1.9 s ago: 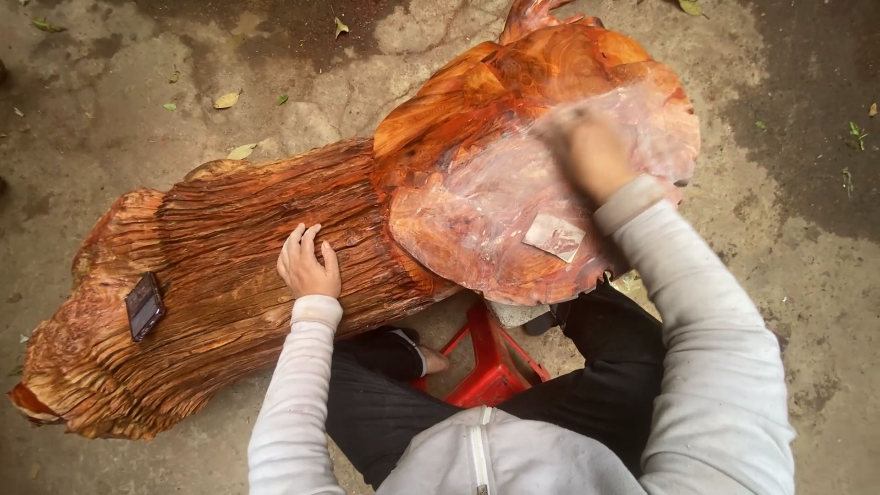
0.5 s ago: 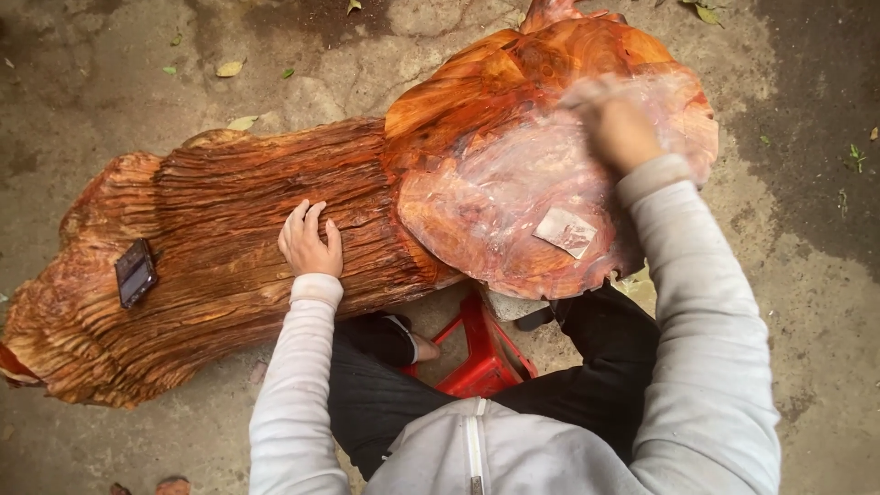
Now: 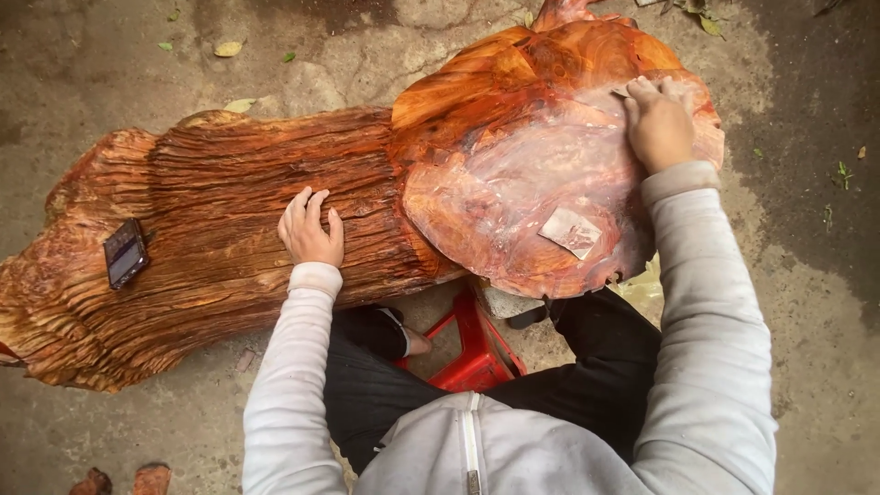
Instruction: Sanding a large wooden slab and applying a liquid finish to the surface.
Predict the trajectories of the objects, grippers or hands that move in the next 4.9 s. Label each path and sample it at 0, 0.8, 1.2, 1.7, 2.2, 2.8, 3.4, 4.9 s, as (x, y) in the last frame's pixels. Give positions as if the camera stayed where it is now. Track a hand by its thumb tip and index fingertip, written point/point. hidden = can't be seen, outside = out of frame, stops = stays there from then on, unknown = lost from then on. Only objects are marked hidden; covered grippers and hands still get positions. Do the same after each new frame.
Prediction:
folded piece of sandpaper: (627, 94) (643, 105) (635, 113) (559, 153) (552, 135) (552, 160) (636, 115) (628, 136)
right hand: (624, 101)/(625, 84) (642, 112)/(643, 95) (629, 113)/(630, 106) (560, 165)/(546, 128) (556, 143)/(548, 132) (553, 162)/(541, 154) (629, 122)/(627, 109) (634, 136)/(618, 128)

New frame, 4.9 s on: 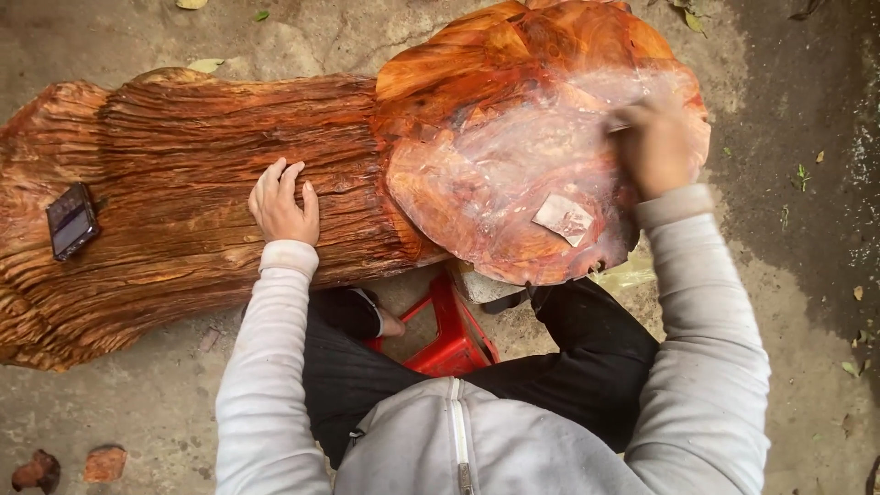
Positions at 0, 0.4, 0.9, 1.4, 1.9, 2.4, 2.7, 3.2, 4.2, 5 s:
folded piece of sandpaper: (619, 122) (625, 115) (605, 117) (601, 113) (638, 104) (600, 121) (626, 110) (581, 123) (684, 113) (630, 102)
right hand: (625, 123)/(609, 114) (622, 109)/(621, 104) (602, 112)/(600, 111) (592, 113)/(593, 111) (648, 102)/(630, 103) (606, 120)/(595, 116) (639, 113)/(623, 108) (581, 129)/(585, 123) (677, 113)/(670, 121) (623, 106)/(621, 102)

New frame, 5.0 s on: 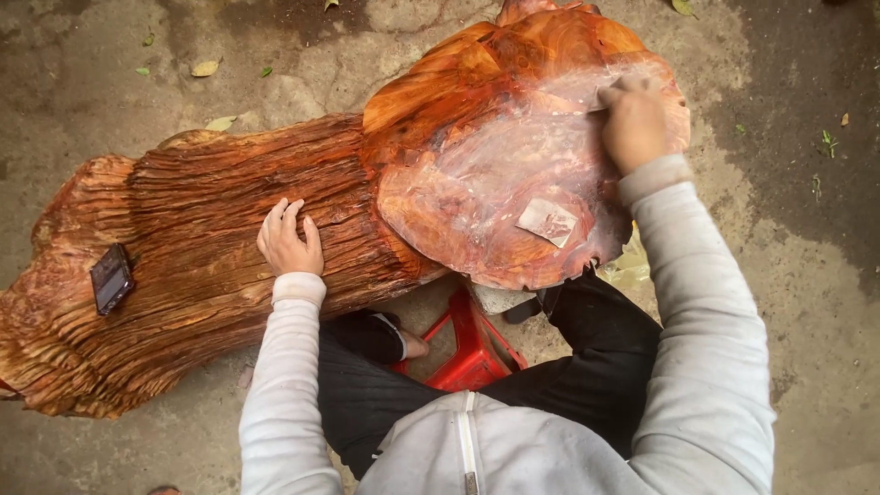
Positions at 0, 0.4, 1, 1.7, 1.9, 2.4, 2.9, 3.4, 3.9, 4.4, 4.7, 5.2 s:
folded piece of sandpaper: (605, 100) (564, 123) (476, 178) (468, 158) (538, 104) (515, 130) (514, 116) (564, 106) (590, 108) (573, 126) (525, 173) (548, 134)
right hand: (599, 105)/(597, 102) (577, 127)/(559, 121) (491, 178)/(465, 171) (474, 159)/(462, 146) (538, 103)/(530, 96) (503, 135)/(508, 136) (527, 114)/(503, 115) (576, 108)/(556, 98) (605, 112)/(584, 104) (576, 135)/(567, 119) (548, 174)/(522, 164) (559, 132)/(539, 121)

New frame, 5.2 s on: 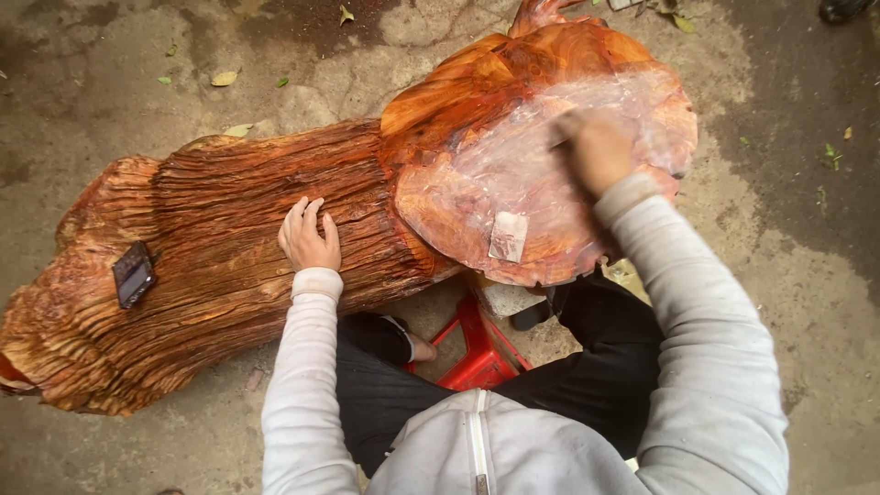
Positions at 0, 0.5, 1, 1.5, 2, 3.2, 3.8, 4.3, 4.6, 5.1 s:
folded piece of sandpaper: (560, 136) (592, 112) (607, 102) (558, 123) (581, 125) (560, 136) (601, 117) (508, 175) (519, 172) (437, 231)
right hand: (570, 135)/(551, 124) (605, 119)/(585, 112) (596, 116)/(595, 102) (554, 124)/(546, 121) (568, 126)/(567, 126) (569, 138)/(549, 129) (612, 124)/(599, 113) (516, 180)/(499, 169) (530, 164)/(507, 157) (430, 238)/(419, 222)

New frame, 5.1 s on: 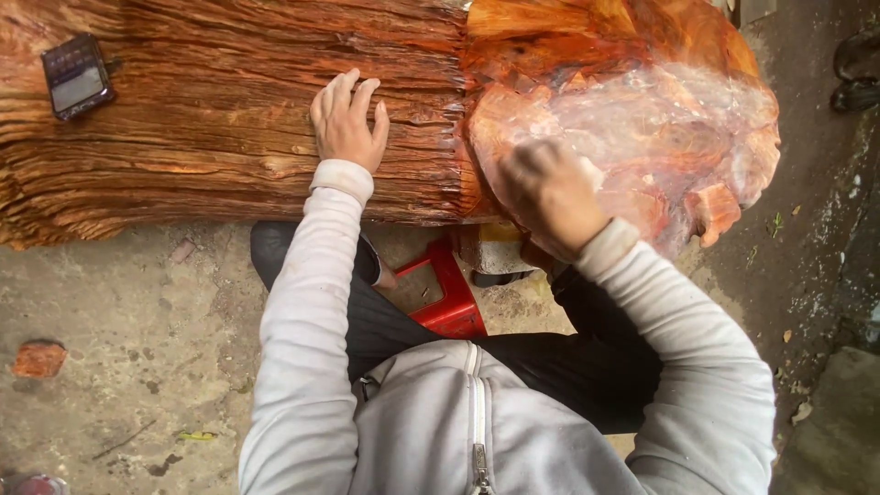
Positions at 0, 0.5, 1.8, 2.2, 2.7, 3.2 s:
folded piece of sandpaper: (514, 176) (486, 171) (582, 98) (629, 87) (676, 69) (550, 101)
right hand: (503, 181)/(498, 158) (482, 182)/(469, 165) (581, 98)/(576, 88) (635, 89)/(618, 85) (685, 84)/(672, 75) (546, 117)/(531, 100)

